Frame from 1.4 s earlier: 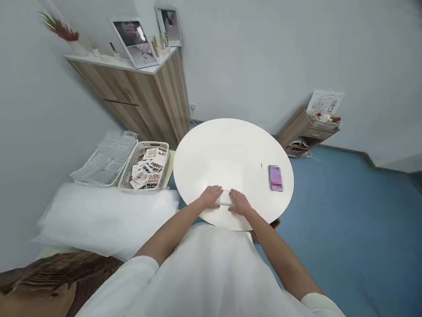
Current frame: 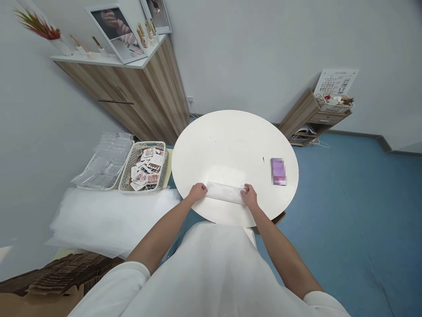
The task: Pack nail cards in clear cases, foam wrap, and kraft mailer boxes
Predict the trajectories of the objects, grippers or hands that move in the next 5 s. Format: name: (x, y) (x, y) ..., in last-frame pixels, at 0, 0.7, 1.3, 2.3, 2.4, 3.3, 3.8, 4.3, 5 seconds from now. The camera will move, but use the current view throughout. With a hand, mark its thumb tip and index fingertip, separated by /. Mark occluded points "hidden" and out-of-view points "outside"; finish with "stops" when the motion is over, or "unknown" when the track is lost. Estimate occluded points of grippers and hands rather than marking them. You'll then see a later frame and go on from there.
white foam-wrapped case: (224, 193) (225, 193) (222, 192) (215, 193) (216, 194) (220, 187) (222, 198) (223, 197) (222, 195)
left hand: (206, 191)/(206, 192) (220, 206)/(227, 194) (225, 212)/(231, 196) (205, 195)/(206, 197) unknown
right hand: (243, 192)/(245, 186) (236, 192)/(240, 187) (235, 189)/(234, 190) (224, 199)/(224, 188) (224, 199)/(224, 188) (224, 198)/(224, 186) (225, 217)/(221, 200) (227, 196)/(226, 195) (226, 210)/(225, 197)

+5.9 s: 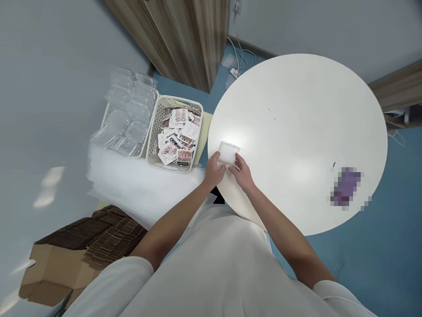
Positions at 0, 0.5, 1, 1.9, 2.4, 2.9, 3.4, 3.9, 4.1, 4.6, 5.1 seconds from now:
kraft mailer box: (49, 275) (49, 275) (49, 275) (49, 275) (92, 273) (85, 272) (77, 280) (65, 295) (86, 289) (130, 260) (230, 223)
left hand: (223, 165)/(220, 153) (220, 159)/(215, 147) (221, 183)/(210, 173) (159, 261)/(151, 250) (134, 287)/(121, 274) (119, 288)/(121, 272) (105, 301)/(118, 283) outside/(109, 300) (122, 309)/(133, 288) (167, 281)/(172, 266) (192, 242)/(165, 229)
right hand: (230, 167)/(236, 153) (226, 163)/(236, 148) (242, 193)/(246, 175) (180, 240)/(178, 229) (126, 256)/(114, 253) (106, 262)/(115, 253) (134, 288)/(129, 274) (113, 315)/(111, 270) (113, 309)/(117, 259) (181, 253)/(177, 231) (279, 237)/(271, 213)

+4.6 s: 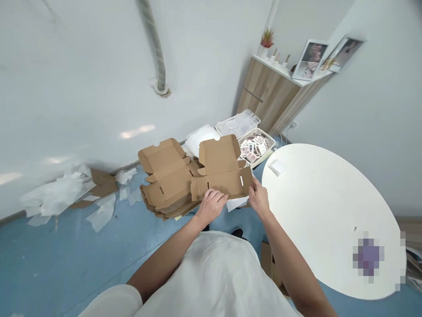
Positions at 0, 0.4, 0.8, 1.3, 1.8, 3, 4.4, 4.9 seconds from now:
kraft mailer box: (222, 172) (292, 188) (319, 212) (315, 215) (317, 214) (318, 213) (301, 214) (296, 211)
left hand: (226, 203)/(231, 198) (257, 188)/(243, 172) (283, 202)/(282, 202) (283, 199)/(281, 197) (286, 205)/(288, 200) (293, 217)/(304, 205) (277, 216)/(282, 192) (272, 201)/(272, 194)
right hand: (252, 186)/(249, 178) (319, 211)/(313, 202) (343, 241)/(340, 235) (334, 252)/(329, 248) (329, 251)/(325, 245) (337, 224)/(330, 222) (291, 236)/(309, 220) (285, 229)/(303, 217)

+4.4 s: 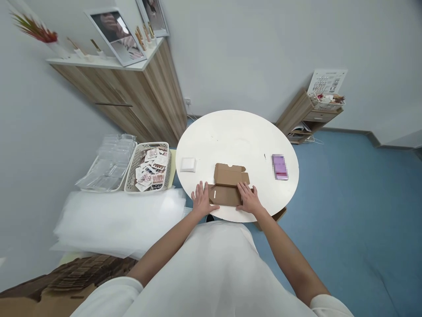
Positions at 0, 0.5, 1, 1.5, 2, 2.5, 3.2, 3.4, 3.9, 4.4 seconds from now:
kraft mailer box: (228, 188) (225, 189) (224, 190) (222, 190) (220, 191) (229, 190) (243, 189) (241, 189) (244, 175) (245, 171)
left hand: (218, 206)/(206, 183) (206, 198)/(203, 190) (210, 196)/(209, 194) (208, 199)/(205, 191) (213, 210)/(210, 185) (223, 210)/(217, 186) (234, 206)/(229, 192) (232, 205)/(225, 196) (237, 193)/(237, 185) unknown
right hand: (237, 208)/(238, 184) (231, 207)/(233, 186) (228, 212)/(230, 187) (228, 215)/(228, 188) (229, 210)/(236, 186) (247, 200)/(246, 197) (257, 200)/(257, 196) (256, 199)/(257, 196) (261, 188)/(257, 186) (260, 189)/(257, 184)

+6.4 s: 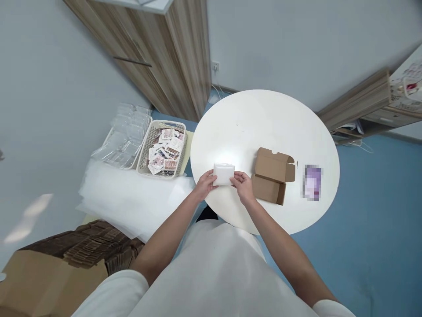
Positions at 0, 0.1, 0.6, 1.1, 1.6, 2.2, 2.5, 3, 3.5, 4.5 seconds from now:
white foam-wrapped case: (224, 174) (233, 179) (269, 191) (271, 189) (269, 190) (272, 191) stops
left hand: (217, 175)/(217, 170) (226, 181)/(226, 175) (258, 190)/(255, 182) (259, 192)/(263, 189) (259, 195)/(261, 192) (258, 193)/(261, 185) (253, 167)/(246, 164) (250, 158)/(252, 162) (247, 159)/(254, 164) (251, 166)/(255, 170)
right hand: (232, 177)/(234, 174) (241, 182)/(242, 178) (274, 201)/(274, 189) (268, 198)/(268, 187) (266, 198)/(267, 194) (274, 198)/(274, 188) (302, 182)/(295, 178) (305, 170)/(284, 166) (307, 173)/(287, 167) (303, 176)/(283, 173)

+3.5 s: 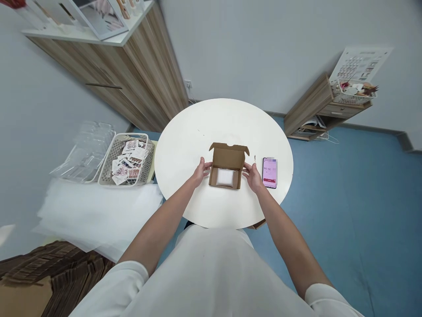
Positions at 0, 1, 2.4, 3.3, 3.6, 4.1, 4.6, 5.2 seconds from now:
kraft mailer box: (227, 168) (224, 178) (223, 184) (222, 197) (222, 198) (222, 199) (221, 198) (211, 191)
left hand: (201, 159)/(214, 163) (204, 164)/(213, 168) (216, 197)/(210, 178) (210, 198)/(210, 185) (210, 200)/(210, 190) (204, 203)/(208, 194) (206, 200)/(204, 193) (200, 199)/(199, 186)
right hand: (255, 164)/(242, 162) (252, 167)/(239, 168) (234, 200)/(239, 183) (241, 192)/(237, 187) (239, 203)/(238, 192) (241, 205)/(237, 195) (237, 202)/(238, 195) (224, 202)/(226, 194)

